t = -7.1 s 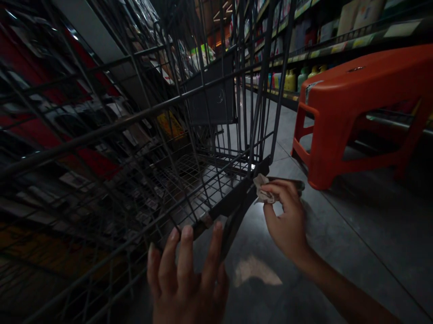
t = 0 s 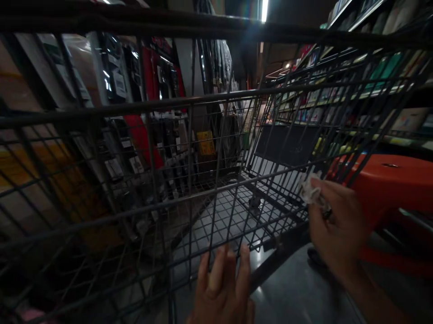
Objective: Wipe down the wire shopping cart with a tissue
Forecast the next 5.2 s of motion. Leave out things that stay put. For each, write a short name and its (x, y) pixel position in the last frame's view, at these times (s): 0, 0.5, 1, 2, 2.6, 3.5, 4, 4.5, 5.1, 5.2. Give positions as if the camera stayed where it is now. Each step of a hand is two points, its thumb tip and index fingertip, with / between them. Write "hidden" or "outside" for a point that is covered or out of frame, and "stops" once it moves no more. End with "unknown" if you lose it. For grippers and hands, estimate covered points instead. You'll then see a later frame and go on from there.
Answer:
crumpled white tissue: (311, 192) (306, 213) (333, 177) (300, 160) (307, 166) (300, 183) (297, 191) (320, 181) (279, 241) (291, 238)
dark wire shopping cart: (210, 176) (219, 166) (213, 163) (223, 158) (220, 162) (214, 161) (215, 163) (218, 161) stops
left hand: (245, 285)/(247, 253) (216, 259)/(223, 234) (200, 255)/(210, 239) (232, 189)/(235, 165) (229, 189)/(235, 163) (225, 194)/(236, 165) (220, 194)/(231, 166) (208, 199)/(217, 171) (205, 199)/(213, 170) (205, 197)/(213, 170)
right hand: (313, 198)/(310, 182) (314, 220)/(304, 210) (336, 186)/(348, 173) (304, 163)/(296, 160) (307, 171)/(299, 167) (242, 205)/(232, 199) (298, 189)/(288, 193) (322, 181)/(310, 171) (287, 245)/(272, 236) (300, 241)/(286, 234)

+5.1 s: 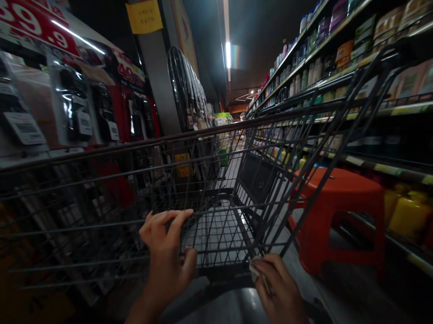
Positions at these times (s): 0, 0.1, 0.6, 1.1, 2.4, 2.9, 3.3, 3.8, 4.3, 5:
crumpled white tissue: (256, 269) (264, 264) (290, 207) (270, 239) (274, 233) (280, 243) (296, 260) (299, 273) (333, 236) (249, 252)
dark wire shopping cart: (196, 202) (198, 201) (203, 197) (208, 195) (207, 190) (204, 192) (207, 199) (216, 195) (224, 187) (212, 192)
left hand: (185, 243)/(191, 213) (185, 241)/(191, 213) (187, 244)/(191, 215) (202, 238)/(197, 209) (244, 224)/(246, 199) (255, 234)/(255, 204) (272, 257)/(270, 217) (257, 247)/(260, 218) (230, 220)/(229, 207) (226, 207)/(222, 207)
right hand: (263, 271)/(250, 265) (272, 265)/(260, 261) (295, 210)/(286, 204) (274, 240)/(265, 235) (280, 233)/(269, 228) (284, 244)/(274, 234) (301, 261)/(292, 251) (306, 278)/(295, 268) (329, 240)/(324, 233) (254, 261)/(242, 253)

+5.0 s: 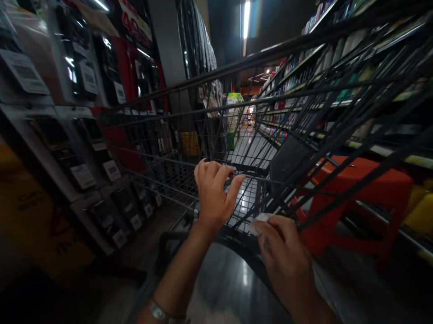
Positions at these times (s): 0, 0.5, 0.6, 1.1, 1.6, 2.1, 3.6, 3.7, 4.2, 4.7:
crumpled white tissue: (260, 222) (247, 257) (259, 250) (253, 245) (272, 231) (271, 241) (246, 235) (246, 235) (249, 240) (290, 265)
dark wire shopping cart: (227, 157) (219, 157) (219, 157) (213, 157) (217, 158) (218, 159) (221, 161) stops
left hand: (242, 174)/(235, 176) (243, 180)/(236, 169) (243, 190)/(236, 165) (232, 199)/(233, 166) (228, 233)/(231, 213) (231, 231)/(232, 210) (235, 222)/(233, 207) (234, 222)/(232, 208) (234, 222)/(231, 208) (231, 221)/(230, 206)
right hand: (266, 230)/(253, 223) (261, 261)/(246, 259) (268, 256)/(254, 251) (262, 253)/(249, 247) (275, 245)/(270, 236) (272, 242)/(266, 247) (253, 243)/(242, 233) (251, 242)/(240, 231) (255, 253)/(244, 241) (292, 265)/(283, 256)

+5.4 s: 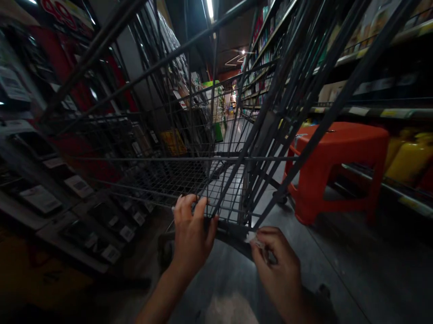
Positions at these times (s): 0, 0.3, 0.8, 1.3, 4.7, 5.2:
crumpled white tissue: (255, 240) (260, 251) (270, 214) (294, 180) (259, 134) (346, 33)
dark wire shopping cart: (196, 153) (199, 155) (196, 153) (191, 153) (181, 141) (180, 142)
left hand: (212, 214)/(207, 199) (211, 214)/(206, 200) (210, 215)/(205, 201) (204, 228)/(203, 204) (223, 184)/(224, 162) (221, 184)/(223, 163)
right hand: (257, 240)/(255, 244) (263, 249)/(259, 251) (269, 212)/(271, 204) (291, 170)/(294, 171) (267, 160)/(239, 166) unknown

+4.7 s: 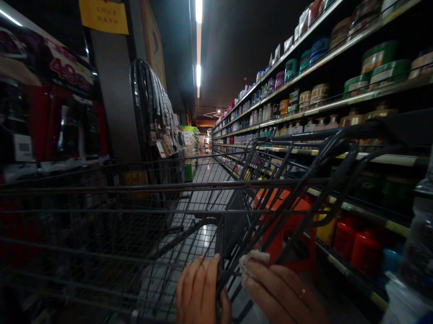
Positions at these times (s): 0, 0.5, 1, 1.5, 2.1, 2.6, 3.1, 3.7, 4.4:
crumpled white tissue: (252, 264) (287, 235) (326, 203) (260, 279) (272, 236) (257, 252) (280, 304) (281, 269) (309, 262)
dark wire shopping cart: (179, 234) (179, 235) (179, 236) (178, 235) (181, 236) (179, 238) (181, 240) (187, 241) (198, 239)
left hand: (215, 284)/(218, 260) (214, 285)/(217, 261) (215, 287)/(217, 262) (217, 287)/(218, 260) (217, 288)/(217, 261) (217, 291)/(219, 261) (218, 293)/(217, 264) (210, 308)/(212, 271) (236, 265)/(227, 240)

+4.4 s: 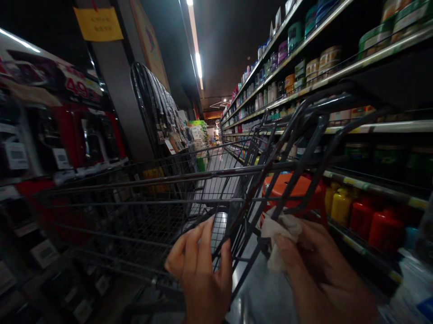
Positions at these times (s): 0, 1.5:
crumpled white tissue: (280, 236) (273, 245)
left hand: (222, 240)/(213, 220) (218, 240)/(220, 232)
right hand: (280, 237)/(280, 225) (271, 244)/(269, 240)

